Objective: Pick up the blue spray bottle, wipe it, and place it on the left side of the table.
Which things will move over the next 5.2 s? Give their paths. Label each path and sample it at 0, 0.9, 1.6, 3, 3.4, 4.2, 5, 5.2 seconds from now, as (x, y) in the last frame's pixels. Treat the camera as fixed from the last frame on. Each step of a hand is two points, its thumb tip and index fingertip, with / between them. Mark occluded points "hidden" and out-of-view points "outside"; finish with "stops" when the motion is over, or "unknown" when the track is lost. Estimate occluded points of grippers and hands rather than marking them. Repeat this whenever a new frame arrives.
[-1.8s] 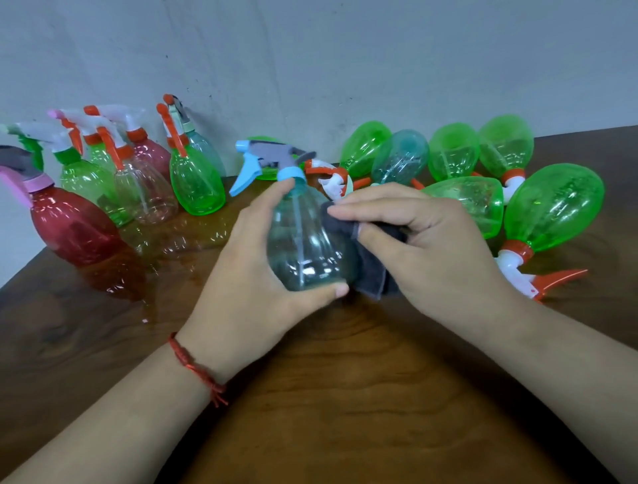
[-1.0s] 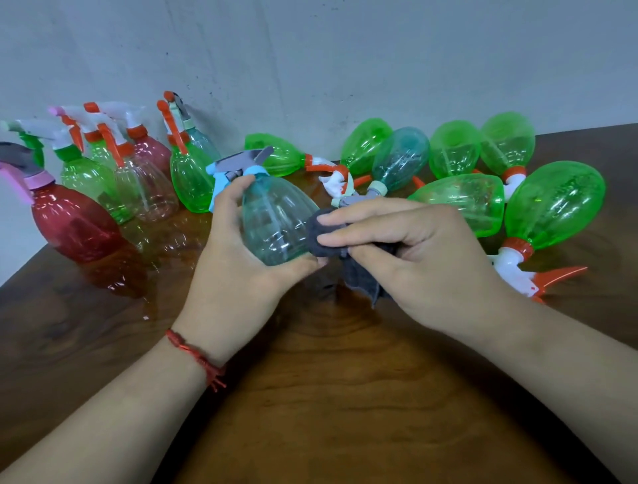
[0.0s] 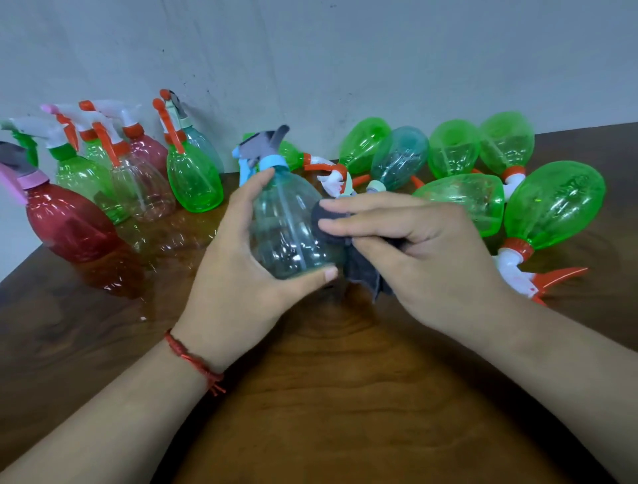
translucent blue spray bottle: (292, 225) (330, 249) (312, 237) (338, 249) (283, 223) (328, 246) (340, 239) (332, 243)
dark gray cloth: (361, 257) (383, 239) (374, 246) (392, 233) (354, 263) (378, 234) (397, 227) (378, 228)
left hand: (337, 275)/(280, 171) (358, 313)/(314, 196) (352, 292)/(299, 182) (367, 317)/(324, 192) (335, 270)/(269, 173) (360, 307)/(323, 186) (371, 312)/(320, 179) (364, 309)/(315, 188)
right hand: (357, 232)/(330, 221) (368, 209)/(352, 189) (358, 223)/(340, 208) (373, 205)/(365, 184) (348, 244)/(332, 225) (372, 213)/(355, 190) (376, 196)/(362, 168) (372, 205)/(353, 181)

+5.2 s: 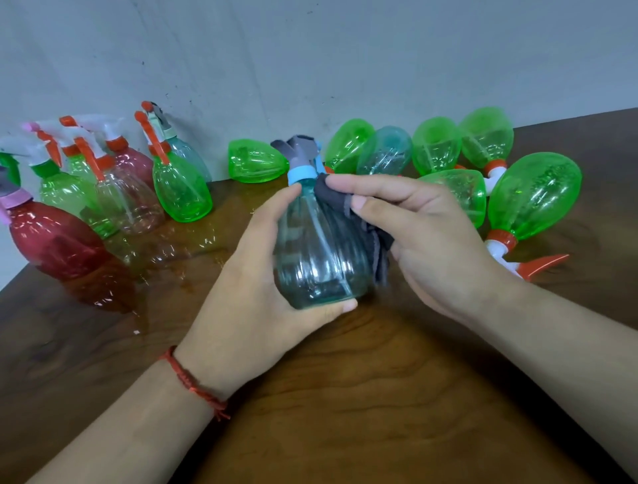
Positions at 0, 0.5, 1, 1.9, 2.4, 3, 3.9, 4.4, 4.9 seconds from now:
translucent blue spray bottle: (319, 245) (268, 225) (324, 245) (314, 244) (294, 232) (325, 246) (309, 247) (314, 246) (309, 241)
dark gray cloth: (364, 228) (340, 263) (374, 229) (366, 237) (355, 244) (377, 234) (363, 256) (362, 246) (368, 243)
left hand: (354, 308)/(300, 191) (326, 265)/(254, 179) (353, 312)/(306, 193) (352, 303)/(298, 188) (339, 284)/(277, 178) (356, 314)/(306, 189) (347, 302)/(294, 194) (348, 309)/(295, 194) (343, 297)/(288, 192)
right hand: (357, 205)/(337, 183) (337, 245)/(304, 229) (359, 200)/(341, 175) (352, 211)/(327, 189) (345, 220)/(326, 193) (356, 203)/(337, 177) (346, 227)/(319, 207) (347, 219)/(330, 197) (350, 210)/(328, 185)

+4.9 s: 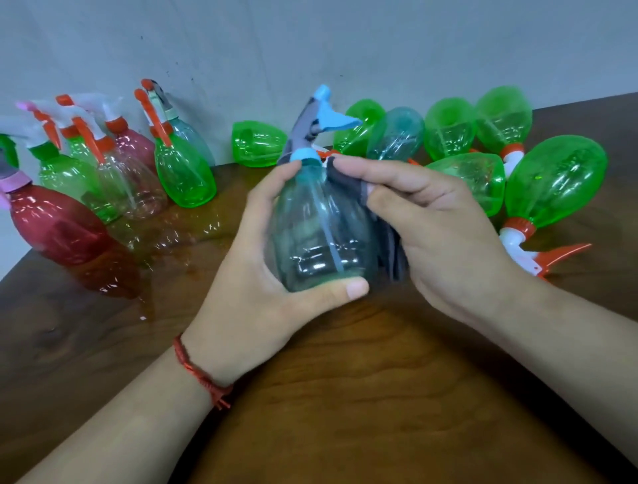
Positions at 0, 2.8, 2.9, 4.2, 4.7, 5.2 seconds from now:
translucent blue spray bottle: (321, 228) (282, 198) (289, 203) hidden hidden (291, 216)
dark gray cloth: (383, 230) (364, 231) (371, 238) (359, 231) (340, 278) (359, 252)
left hand: (357, 287)/(299, 176) (307, 221)/(263, 149) (312, 223)/(268, 158) unknown
right hand: (364, 195)/(342, 168) (363, 202)/(340, 166) (360, 199)/(332, 167) (353, 194)/(330, 154) (339, 227)/(300, 227) (344, 224)/(342, 190)

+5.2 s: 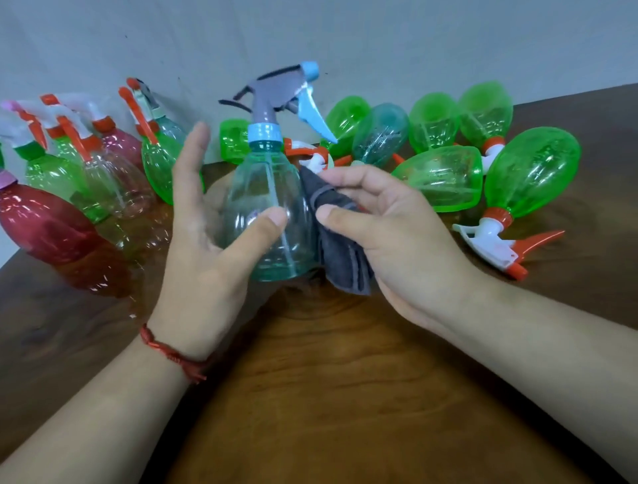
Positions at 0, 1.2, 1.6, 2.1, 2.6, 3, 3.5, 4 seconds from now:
translucent blue spray bottle: (270, 208) (305, 245) (287, 233) (275, 227) (274, 215) (275, 217) (281, 221) (284, 224)
dark gray cloth: (339, 242) (351, 192) (360, 201) (379, 190) (344, 250) (346, 249) (346, 240) (371, 181)
left hand: (283, 204)/(211, 138) (336, 259)/(313, 177) (309, 237)/(286, 163) (294, 235)/(273, 159) (277, 185)/(241, 170) (254, 189)/(244, 173) (257, 194)/(260, 196) (314, 233)/(285, 181)
right hand: (324, 215)/(321, 182) (354, 175)/(327, 157) (366, 188)/(331, 183) (378, 159)/(357, 132) (335, 224)/(313, 194) (338, 223)/(314, 192) (331, 211)/(329, 187) (363, 156)/(365, 113)

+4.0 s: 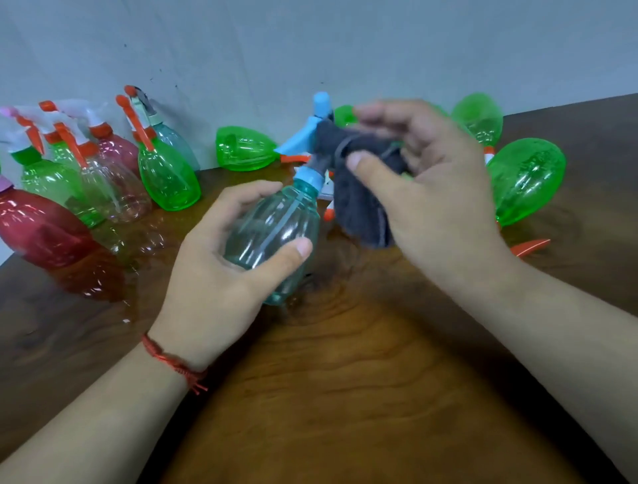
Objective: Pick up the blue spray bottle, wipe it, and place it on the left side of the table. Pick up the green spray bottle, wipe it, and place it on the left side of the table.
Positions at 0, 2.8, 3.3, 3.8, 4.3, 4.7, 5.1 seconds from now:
translucent blue spray bottle: (276, 232) (263, 209) (216, 197) (109, 213) (90, 209) (93, 217) (93, 217)
dark gray cloth: (361, 190) (347, 252) (277, 262) (150, 265) (144, 244) (251, 232) (288, 251)
left hand: (305, 240)/(278, 189) (251, 189)/(233, 164) (212, 202)/(180, 163) (88, 224)/(70, 211) (82, 223)/(74, 242) (237, 218)/(223, 209) (262, 201)/(246, 238)
right hand: (354, 166)/(354, 125) (345, 217)/(313, 191) (268, 219)/(233, 180) (122, 228)/(105, 195) (127, 212)/(104, 189) (239, 191)/(222, 159) (303, 214)/(288, 211)

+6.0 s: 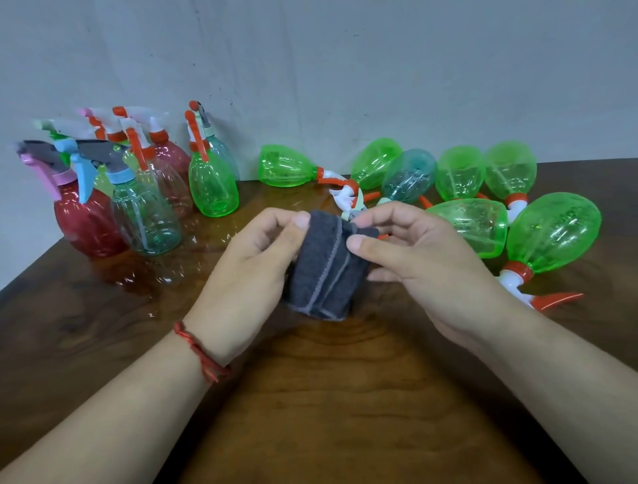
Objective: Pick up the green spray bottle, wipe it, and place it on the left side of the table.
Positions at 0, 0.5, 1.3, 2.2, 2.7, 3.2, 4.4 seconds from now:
dark gray cloth: (327, 266) (359, 265) (357, 275) (452, 209) (475, 187) (465, 189) (423, 228)
green spray bottle with orange trigger: (465, 227) (465, 227) (465, 227) (465, 227) (465, 227) (456, 248) (346, 236)
left hand: (308, 218)/(317, 236) (340, 259)/(338, 253) (347, 259)/(327, 263) (331, 271)/(339, 256) (368, 237)/(357, 244) (414, 256)/(405, 254) (298, 197)/(311, 180)
right hand: (347, 244)/(351, 233) (361, 229)/(364, 209) (359, 243)/(352, 228) (460, 184)/(453, 168) (483, 165)/(482, 143) (477, 167)/(472, 142) (427, 203)/(415, 186)

